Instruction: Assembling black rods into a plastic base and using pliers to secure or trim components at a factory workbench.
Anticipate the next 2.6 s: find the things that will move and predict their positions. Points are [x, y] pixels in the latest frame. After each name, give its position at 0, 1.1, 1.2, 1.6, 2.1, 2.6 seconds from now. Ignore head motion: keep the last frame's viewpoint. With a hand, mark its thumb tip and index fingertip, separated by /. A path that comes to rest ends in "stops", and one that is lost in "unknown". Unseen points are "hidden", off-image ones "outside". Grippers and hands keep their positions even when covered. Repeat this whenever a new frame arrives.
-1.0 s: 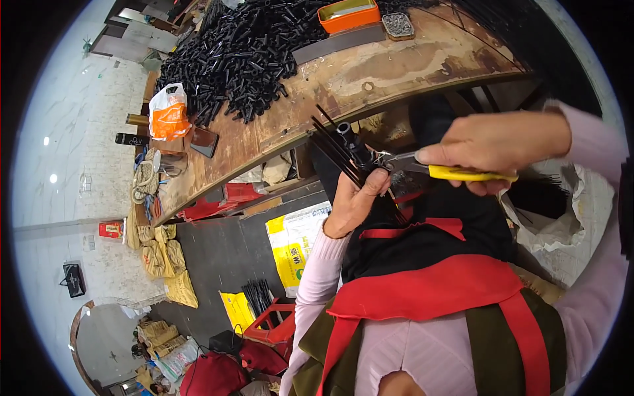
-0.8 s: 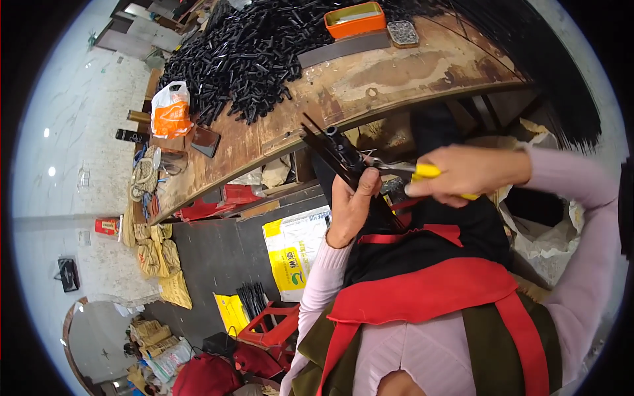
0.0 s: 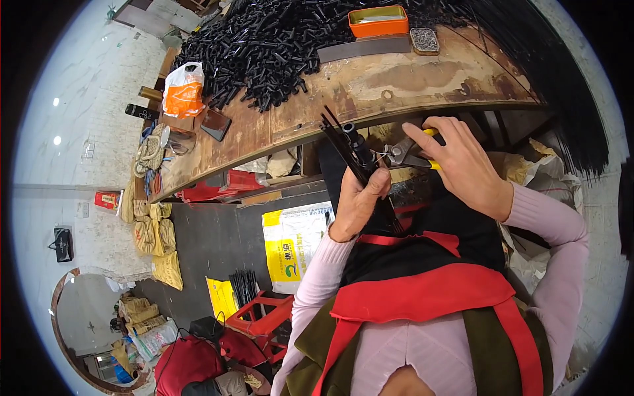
black rod bundle with plastic base: [360, 158] [372, 161] [374, 167] [375, 151] [376, 164] [350, 145]
yellow-handled pliers: [421, 150] [432, 157] [436, 166] [434, 153] [434, 175] [425, 187]
left hand: [383, 169]/[381, 172] [396, 167]/[387, 166] [396, 175]/[387, 172] [398, 159]/[393, 144] [398, 166]/[400, 152] [372, 154]/[375, 134]
right hand: [437, 155]/[411, 126] [438, 165]/[430, 132] [440, 192]/[427, 168] [443, 169]/[437, 143] [450, 172]/[445, 154] [423, 199]/[411, 194]

